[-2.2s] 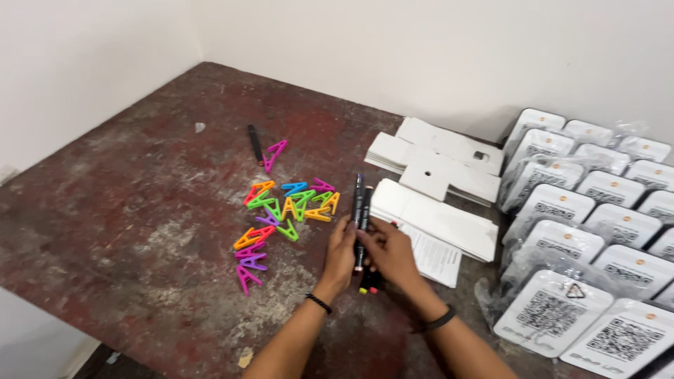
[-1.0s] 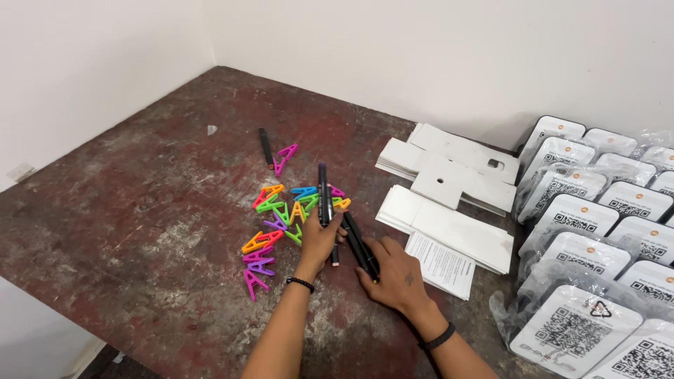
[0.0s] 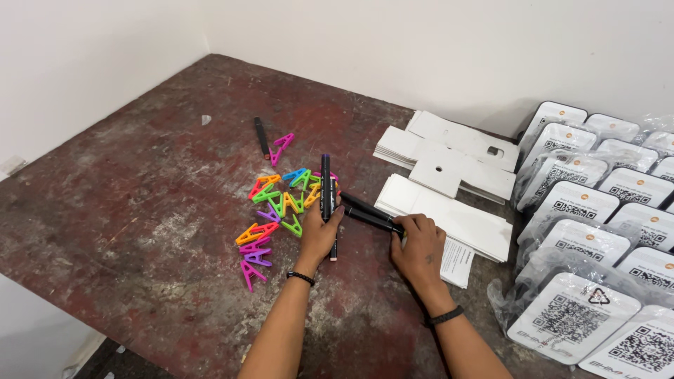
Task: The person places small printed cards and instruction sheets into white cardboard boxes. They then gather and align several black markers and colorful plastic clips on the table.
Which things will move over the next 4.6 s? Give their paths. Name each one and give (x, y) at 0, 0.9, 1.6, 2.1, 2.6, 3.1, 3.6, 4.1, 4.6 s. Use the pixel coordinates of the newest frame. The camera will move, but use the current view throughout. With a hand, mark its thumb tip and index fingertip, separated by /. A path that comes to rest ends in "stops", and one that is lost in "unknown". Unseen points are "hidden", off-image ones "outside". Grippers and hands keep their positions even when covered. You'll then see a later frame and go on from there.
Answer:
pair of black markers (purple and pale pink ends): (327, 197) (337, 200) (341, 196) (333, 196) (375, 199) (358, 206) (357, 213) (347, 223) (355, 228)
pair of black markers (red and yellow ends): (371, 215) (376, 214) (381, 217) (377, 217) (387, 216) stops
left hand: (342, 209)/(336, 196) (347, 213)/(344, 209) (351, 215)/(347, 205) (345, 205)/(345, 201) (383, 220)/(389, 201) (365, 221)/(369, 205) (354, 224)/(363, 220) (321, 206)/(304, 191) (327, 219)/(315, 200)
right hand: (393, 235)/(395, 223) (392, 233)/(398, 220) (392, 233)/(401, 220) (393, 230)/(399, 220) (377, 240)/(378, 225) (373, 242)/(378, 229) (377, 230)/(384, 216) (368, 240)/(369, 222) (370, 245)/(372, 223)

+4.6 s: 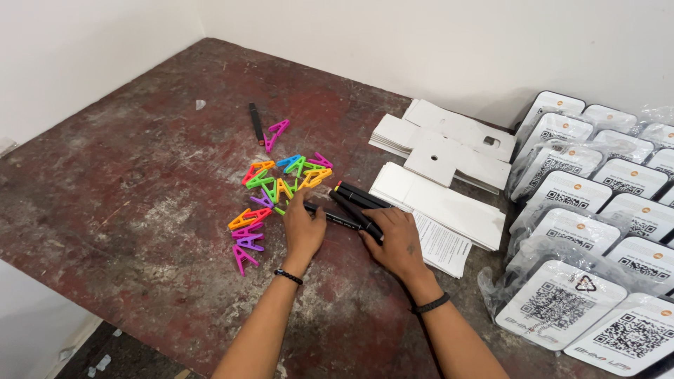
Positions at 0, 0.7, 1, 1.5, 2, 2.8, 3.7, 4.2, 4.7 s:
pair of black markers (purple and pale pink ends): (348, 217) (352, 215) (353, 216) (359, 211) stops
left hand: (321, 208)/(309, 189) (331, 217)/(322, 198) (332, 217)/(322, 198) (337, 222)/(327, 195) (340, 224)/(330, 194) (342, 224)/(331, 196) (348, 224)/(338, 209) (348, 225)/(338, 196) (352, 227)/(342, 194)
right hand: (362, 233)/(365, 212) (365, 232)/(369, 222) (369, 234)/(373, 220) (372, 228)/(381, 208) (378, 220)/(388, 208) (424, 214)/(425, 199) (425, 213)/(424, 203) (369, 232)/(376, 202) (368, 226)/(379, 194)

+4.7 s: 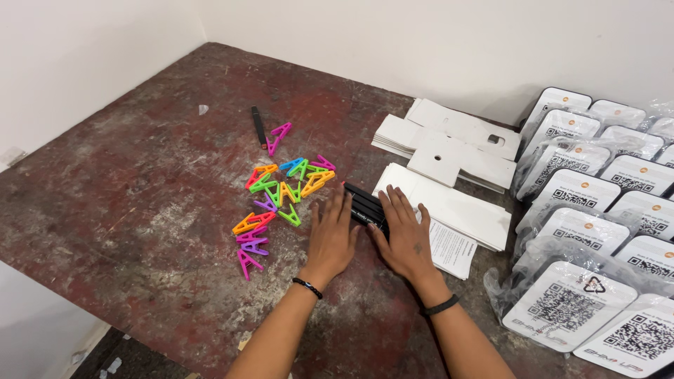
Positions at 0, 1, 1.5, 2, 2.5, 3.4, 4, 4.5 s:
single black marker: (259, 126) (259, 126) (254, 126) (240, 131) (230, 133) (359, 228) (347, 233) (356, 222)
left hand: (356, 227)/(346, 195) (332, 208)/(338, 188) (261, 150)/(255, 147) (264, 149)/(264, 149) (247, 150)/(234, 135) (337, 237)/(336, 221) (325, 229)/(323, 212) (331, 239)/(328, 209)
right hand: (371, 227)/(382, 194) (341, 212)/(338, 201) (312, 210)/(310, 204) (308, 218)/(305, 211) (309, 216)/(307, 209) (359, 226)/(362, 214) (367, 248)/(367, 238) (373, 244)/(374, 236)

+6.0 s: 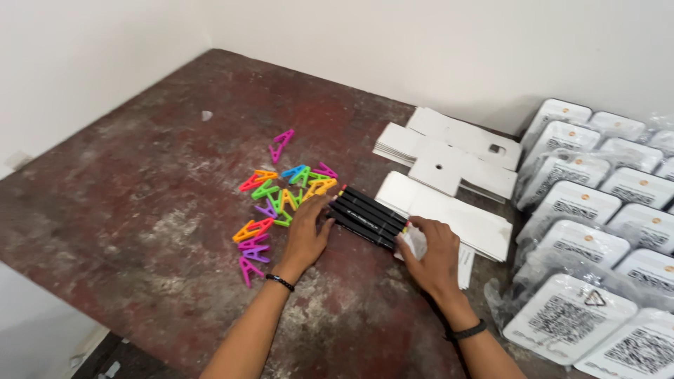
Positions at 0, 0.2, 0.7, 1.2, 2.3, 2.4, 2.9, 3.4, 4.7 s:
green plastic clip: hidden hidden hidden hidden (326, 249) (326, 249) (326, 252) (321, 248) (310, 252)
yellow plastic clip: (324, 184) (324, 184) (304, 192) (304, 212) (344, 265) (344, 265) (346, 263) (345, 257) (349, 262)
yellow plastic clip: (314, 192) (314, 192) (302, 204) (289, 217) (320, 280) stops
pile of colorful plastic clips: (277, 198) (274, 191) (269, 172) (265, 177) (271, 178) stops
left hand: (331, 223)/(329, 197) (307, 226)/(296, 193) (283, 195)/(282, 175) (266, 184)/(274, 171) (308, 250)/(321, 231) (308, 245)/(319, 231) (328, 262)/(327, 243) (314, 260)/(323, 239) (306, 262)/(317, 245)
right hand: (399, 243)/(411, 223) (376, 226)/(381, 209) (308, 201)/(300, 178) (301, 220)/(305, 207) (356, 263)/(351, 254) (356, 263)/(351, 254) (353, 276)/(351, 261) (346, 274)/(347, 251) (357, 271)/(352, 251)

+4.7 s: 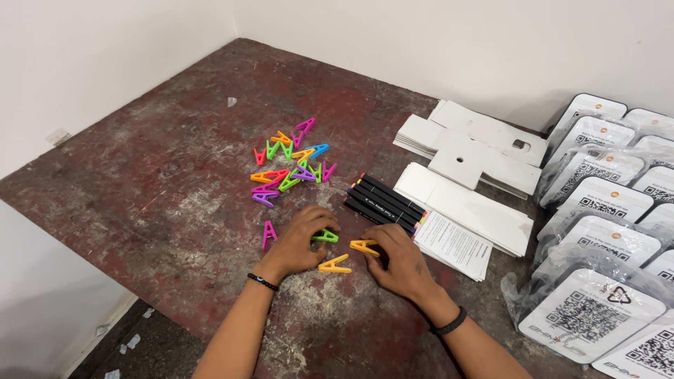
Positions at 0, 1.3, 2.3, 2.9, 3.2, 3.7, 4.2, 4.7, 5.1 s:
green plastic clip: (325, 236) (340, 235) (339, 221) stops
yellow plastic clip: (363, 247) (362, 239) (359, 229) stops
yellow plastic clip: (335, 264) (335, 264) (335, 264) (332, 264) (333, 264) (345, 262) (342, 258) (342, 249) (343, 246)
magenta plastic clip: (269, 234) (269, 234) (269, 234) (294, 245) (307, 251) (324, 260) (318, 255) (322, 259) (325, 259)
left hand: (321, 246)/(332, 230) (324, 235)/(336, 226) (323, 222)/(333, 213) (288, 232)/(290, 208) (297, 266)/(309, 240) (317, 265)/(321, 252) (313, 263)/(317, 249) (333, 275)/(328, 245) (343, 288)/(346, 257)
right hand: (370, 256)/(367, 237) (372, 245)/(371, 233) (372, 236)/(369, 227) (345, 273)/(338, 253) (350, 273)/(339, 263) (347, 270)/(350, 253) (337, 276)/(344, 245) (359, 241)/(360, 230) (370, 237)/(368, 228)

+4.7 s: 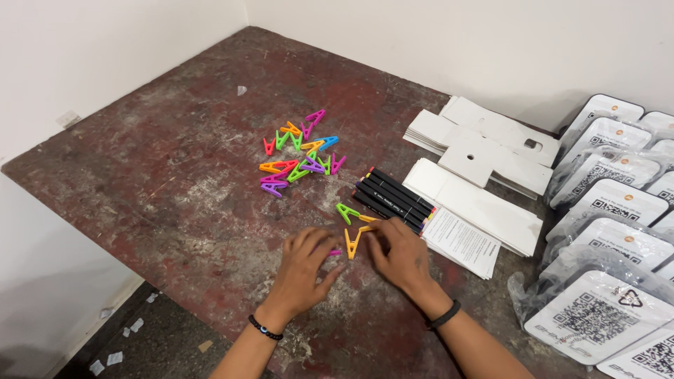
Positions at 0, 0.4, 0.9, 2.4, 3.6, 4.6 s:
magenta plastic clip: (334, 252) (337, 252) (335, 252) (331, 250) (321, 247) (387, 276)
purple plastic clip: (314, 165) (314, 165) (314, 165) (314, 165) (309, 197) (411, 258)
left hand: (341, 268)/(338, 239) (351, 282)/(355, 252) (350, 281)/(350, 247) (336, 267)/(337, 225) (324, 252)/(320, 231) (386, 287)/(384, 267)
right hand: (369, 236)/(370, 225) (380, 232)/(378, 223) (381, 231)/(379, 222) (373, 224)/(373, 211) (314, 200)/(303, 185) (411, 272)/(414, 249)

